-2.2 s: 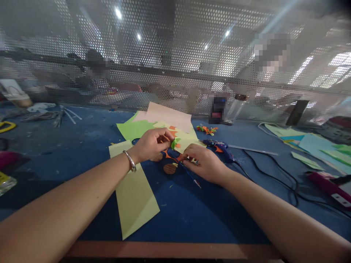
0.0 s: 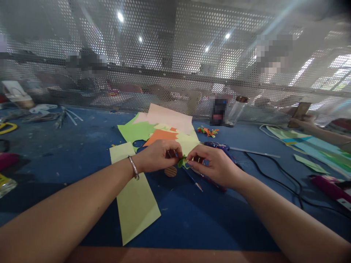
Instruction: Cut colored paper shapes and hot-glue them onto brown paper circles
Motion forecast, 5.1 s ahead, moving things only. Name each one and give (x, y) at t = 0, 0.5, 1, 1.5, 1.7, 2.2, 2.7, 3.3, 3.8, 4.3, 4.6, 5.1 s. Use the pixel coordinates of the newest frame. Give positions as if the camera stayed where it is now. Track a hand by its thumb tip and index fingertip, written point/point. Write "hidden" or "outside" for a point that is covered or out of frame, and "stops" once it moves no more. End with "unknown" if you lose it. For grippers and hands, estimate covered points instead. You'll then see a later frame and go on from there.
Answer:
small green paper leaf cutout: (182, 161) (184, 156) (186, 155) (187, 153) (187, 152) (187, 152) (183, 146) (191, 142) (205, 131) (206, 130) (182, 151) (200, 171)
left hand: (175, 161)/(181, 160) (178, 157)/(181, 156) (180, 155)/(182, 156) (179, 156)/(182, 158) (179, 156)/(182, 157) (180, 156)/(182, 158) (177, 148)/(179, 150) (183, 150)/(178, 152) (169, 140)/(166, 142) (166, 138)/(164, 141) (158, 147)/(162, 149) (165, 155)/(167, 148)
right hand: (190, 162)/(188, 164) (188, 162)/(188, 155) (190, 158)/(189, 155) (192, 157)/(191, 156) (193, 158)/(192, 156) (193, 158)/(191, 157) (193, 154)/(192, 151) (198, 147)/(199, 150) (210, 132)/(211, 135) (209, 128)/(208, 129) (195, 147)/(195, 150) (199, 157)/(198, 158)

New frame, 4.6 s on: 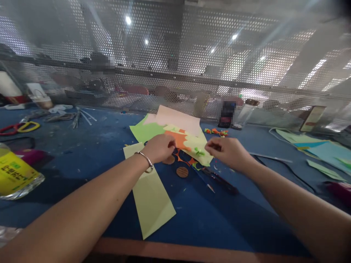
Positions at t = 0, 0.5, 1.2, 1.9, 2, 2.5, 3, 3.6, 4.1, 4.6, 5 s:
small green paper leaf cutout: (199, 152) (219, 171) (219, 171) (219, 171) (219, 171) (210, 169) (208, 171) (225, 132) (224, 138) (225, 129) (224, 133)
orange paper sheet: (177, 140) (177, 140) (177, 140) (177, 140) (177, 140) (177, 140) (181, 143) (183, 141) (192, 125) (182, 121) (180, 118)
lacy orange paper scrap: (185, 161) (185, 161) (185, 161) (185, 161) (185, 161) (185, 161) (185, 161) (189, 159) (188, 158) (185, 153) (185, 151)
left hand: (171, 147)/(175, 149) (179, 155)/(180, 149) unknown
right hand: (207, 148)/(207, 151) (211, 158)/(210, 159) (214, 153)/(219, 156) (215, 149)/(216, 154) (215, 150)/(213, 154) (213, 169)/(218, 174) (209, 170)/(213, 173) (226, 132)/(227, 136) (224, 137)/(225, 140) (226, 126)/(227, 128) (222, 125)/(225, 125)

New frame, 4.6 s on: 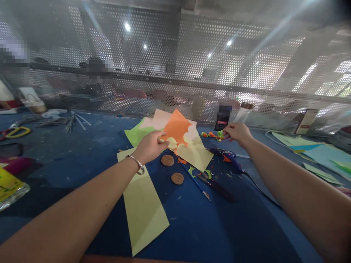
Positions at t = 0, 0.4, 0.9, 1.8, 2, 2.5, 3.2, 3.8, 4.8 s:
orange paper sheet: (177, 127) (174, 124) (174, 131) (191, 126) (190, 133) (178, 130) (195, 145) (191, 134) (165, 122)
lacy orange paper scrap: (180, 159) (180, 158) (183, 157) (193, 154) (195, 166) (201, 200) stops
left hand: (170, 142)/(168, 135) (165, 134)/(165, 131) (179, 138)/(173, 123) (182, 147)/(184, 140) (186, 146)/(188, 142) (173, 133)/(178, 131) (183, 166)/(195, 137) (187, 141)/(184, 142) (167, 129)/(163, 133)
right hand: (223, 131)/(223, 132) (219, 129)/(221, 129) (193, 141)/(189, 145) (201, 146)/(201, 151) (201, 147)/(201, 150) (195, 149)/(193, 156) (200, 148)/(202, 152) (191, 151)/(195, 154) (193, 170)/(187, 170)

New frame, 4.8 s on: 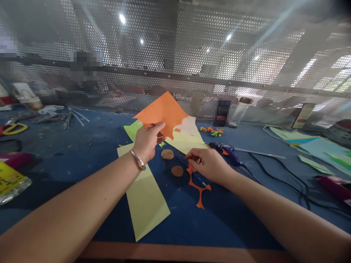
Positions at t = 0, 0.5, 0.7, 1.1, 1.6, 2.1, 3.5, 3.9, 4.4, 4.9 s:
orange paper sheet: (163, 113) (177, 116) (181, 125) (188, 131) (188, 132) (184, 128) (183, 116) (183, 114) (189, 114) (183, 110)
brown paper circle: (177, 171) (178, 171) (183, 151) (185, 150) (185, 149) (185, 143) (180, 136) (181, 136) (187, 137) (183, 134)
dark thread snips: (221, 181) (221, 181) (221, 181) (221, 181) (221, 181) (221, 181) (217, 179) (209, 161) (198, 155) (203, 145)
left hand: (165, 122)/(162, 126) (176, 127)/(173, 132) (179, 131)/(179, 137) (189, 140)/(190, 147) (188, 141)/(192, 146) (189, 144)/(183, 144) (183, 137)/(183, 138) (185, 135)/(184, 136) (191, 137)/(190, 137) (186, 134)/(186, 132)
right hand: (191, 162)/(186, 162) (180, 175)/(180, 168) (186, 158)/(186, 149) (192, 154)/(187, 146) (192, 154)/(187, 148) (195, 148)/(192, 147) (209, 174)/(216, 175) (208, 155)/(215, 159) (195, 146)/(196, 151) (200, 136)/(201, 145)

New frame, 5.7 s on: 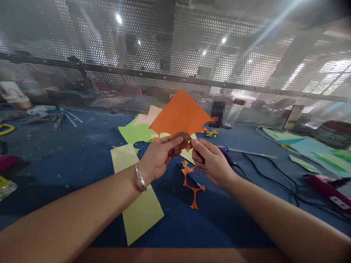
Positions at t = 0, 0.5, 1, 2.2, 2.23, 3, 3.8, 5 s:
orange paper sheet: (181, 115) (183, 115) (183, 115) (179, 118) (178, 119) (190, 124) (191, 124) (188, 129)
brown paper circle: (182, 138) (185, 139) (185, 139) (175, 138) (175, 138) (183, 143) stops
left hand: (185, 139)/(185, 138) (187, 139)/(187, 138) (187, 140)/(186, 139) (181, 138)/(180, 137) (181, 138)/(180, 137) (189, 145)/(187, 145) (188, 146)/(189, 145) (186, 147)/(185, 149)
right hand: (192, 139)/(195, 151) (195, 137)/(198, 150) (194, 138)/(197, 151) (192, 141)/(196, 155) (191, 141)/(196, 155) (192, 140)/(197, 155) (192, 142)/(199, 155) (194, 147)/(203, 158)

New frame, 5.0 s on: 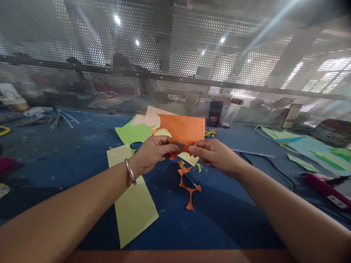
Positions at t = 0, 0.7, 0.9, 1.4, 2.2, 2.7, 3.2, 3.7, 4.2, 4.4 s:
orange paper sheet: (183, 129) (181, 125) (183, 125) (184, 124) (184, 124) (182, 122) (182, 126) (187, 123) (181, 127) (181, 128)
brown paper circle: (177, 146) (180, 145) (176, 143) (175, 140) (174, 140) (173, 139) (173, 138) (172, 137) (173, 139) (174, 140)
left hand: (181, 148)/(179, 149) (186, 146)/(182, 146) (182, 142)/(178, 144) (182, 140)/(176, 141) (181, 139)/(176, 140) (180, 140)/(177, 137) stops
right hand: (188, 147)/(198, 158) (183, 148)/(188, 150) (186, 142)/(190, 151) (188, 141)/(191, 157) stops

